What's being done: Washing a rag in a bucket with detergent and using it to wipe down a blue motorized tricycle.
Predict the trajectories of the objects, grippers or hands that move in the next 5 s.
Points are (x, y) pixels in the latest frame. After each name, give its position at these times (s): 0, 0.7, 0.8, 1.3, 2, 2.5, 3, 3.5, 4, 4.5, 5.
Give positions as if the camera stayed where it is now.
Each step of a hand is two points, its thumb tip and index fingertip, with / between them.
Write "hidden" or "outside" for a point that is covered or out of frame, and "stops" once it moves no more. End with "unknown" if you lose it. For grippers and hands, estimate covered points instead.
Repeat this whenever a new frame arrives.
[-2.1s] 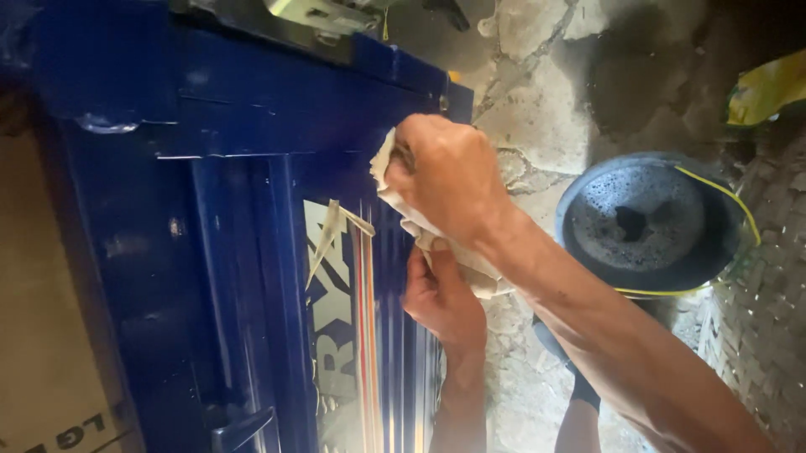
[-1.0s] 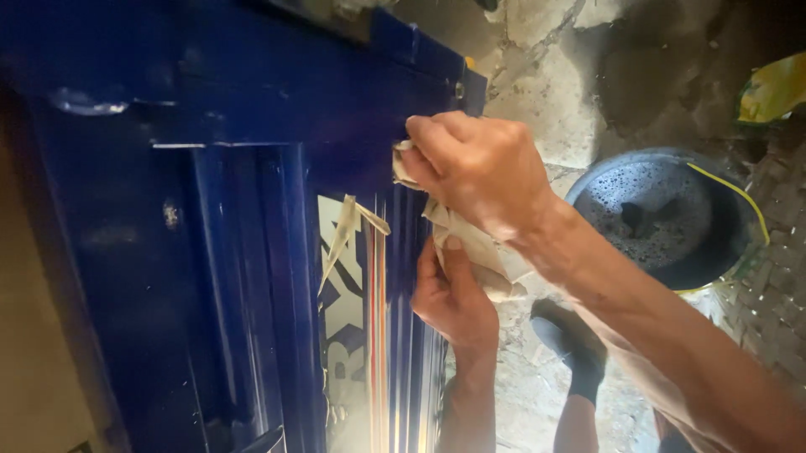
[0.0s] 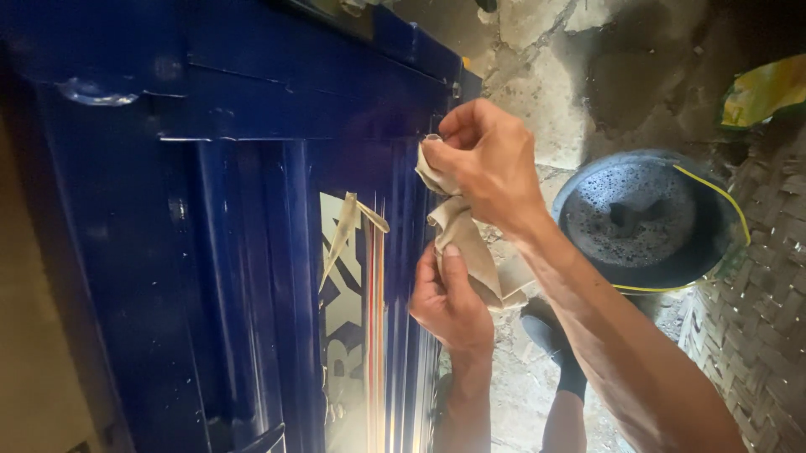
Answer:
beige rag: (458, 224) (459, 243) (460, 226) (448, 219) (438, 231) (431, 232) (443, 256) (422, 233) (425, 241) (427, 233) (435, 254)
left hand: (450, 251)/(447, 232) (439, 260)/(434, 243) (440, 259)/(435, 242) (441, 261)/(434, 240) (441, 257)/(435, 237) (439, 255)/(434, 236) (438, 264)/(434, 246) (433, 264)/(429, 247) (437, 269)/(433, 252) (437, 265)/(433, 249) (435, 291)/(431, 274)
right hand: (432, 143)/(446, 134) (451, 175)/(459, 183) (476, 158)/(473, 174) (452, 153)/(449, 151) (428, 150)/(436, 143) (425, 184)/(416, 150) (433, 211)/(422, 205) (413, 160)/(417, 150) (421, 180)/(420, 166) (416, 153)/(420, 141) (437, 193)/(436, 189)

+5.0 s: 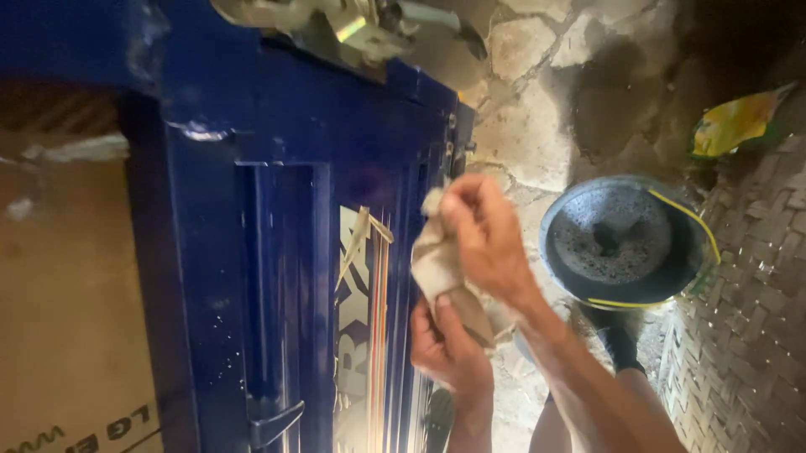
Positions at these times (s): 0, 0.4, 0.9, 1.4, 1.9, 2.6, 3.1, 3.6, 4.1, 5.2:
beige rag: (442, 264) (459, 254) (482, 242) (485, 237) (482, 231) (485, 237) (488, 245) (480, 227) (490, 190) (449, 231)
left hand: (441, 301)/(435, 284) (457, 270)/(454, 261) (460, 234)/(453, 223) (466, 226)/(459, 215) (473, 228)/(459, 215) (477, 247)/(458, 228) (459, 243)/(455, 228) (462, 235)/(457, 220) (461, 230)/(447, 209) (450, 240)/(443, 250)
right hand: (445, 206)/(444, 202) (428, 179)/(436, 164) (466, 186)/(467, 179) (493, 202)/(499, 167) (478, 215)/(480, 175) (487, 217)/(483, 186) (494, 216)/(488, 182) (486, 220)/(484, 206) (483, 218)/(476, 218) (458, 230)/(448, 217)

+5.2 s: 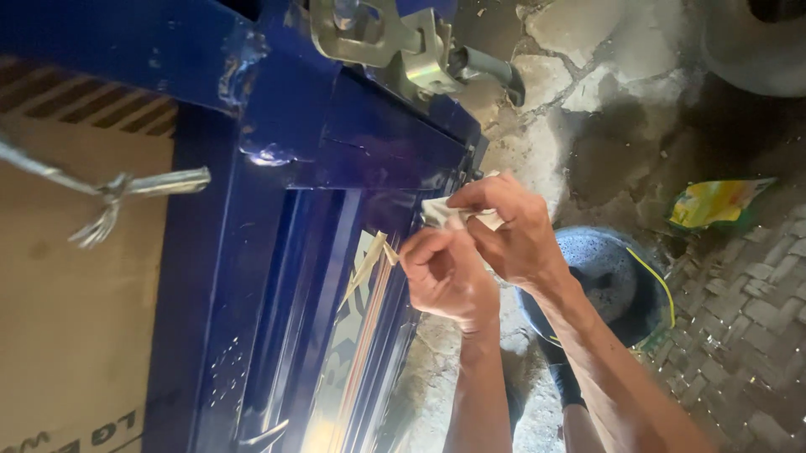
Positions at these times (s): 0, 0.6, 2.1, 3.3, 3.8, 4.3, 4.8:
beige rag: (457, 215) (456, 214) (455, 202) (467, 200) (470, 198) (478, 181) (483, 174)
left hand: (456, 225)/(447, 234) (462, 220)/(461, 222) (469, 213)/(470, 213) (485, 222)/(488, 224) (486, 223)/(494, 227) (484, 212)/(490, 212) (484, 225)/(491, 224)
right hand: (465, 216)/(459, 201) (456, 226)/(456, 202) (455, 226)/(461, 199) (476, 230)/(477, 204) (477, 219)/(474, 198) (486, 213)/(479, 196) (481, 214)/(475, 197)

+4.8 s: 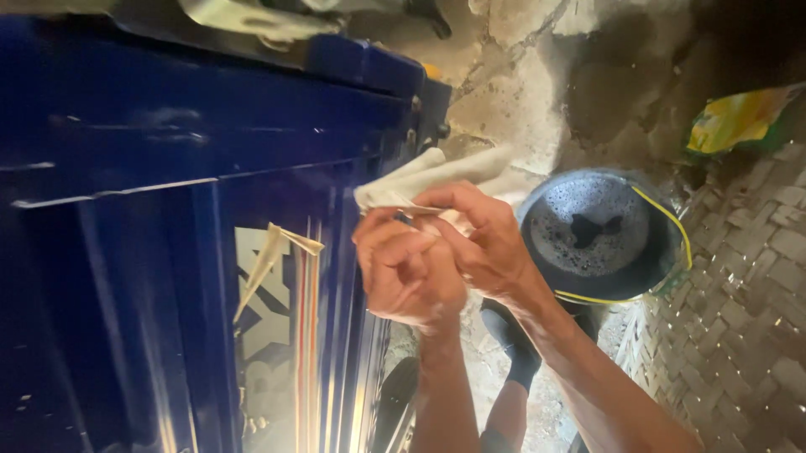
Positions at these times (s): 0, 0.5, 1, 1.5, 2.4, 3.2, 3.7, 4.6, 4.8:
beige rag: (422, 180) (403, 194) (403, 217) (421, 215) (456, 209) (463, 194) (461, 293) (382, 284) (382, 313)
left hand: (427, 234)/(428, 234) (420, 227)/(423, 228) (436, 251)/(436, 258) (457, 251)/(453, 248) (460, 236)/(434, 227) (454, 235)/(446, 235) (419, 296)/(454, 269) (414, 357)/(413, 354) (392, 357)/(391, 355)
right hand: (428, 221)/(421, 203) (417, 224)/(408, 200) (429, 256)/(429, 226) (451, 255)/(442, 245) (434, 280)/(438, 258) (457, 256)/(454, 232) (459, 236)/(428, 219) (376, 223)/(391, 198) (375, 272)/(380, 257)

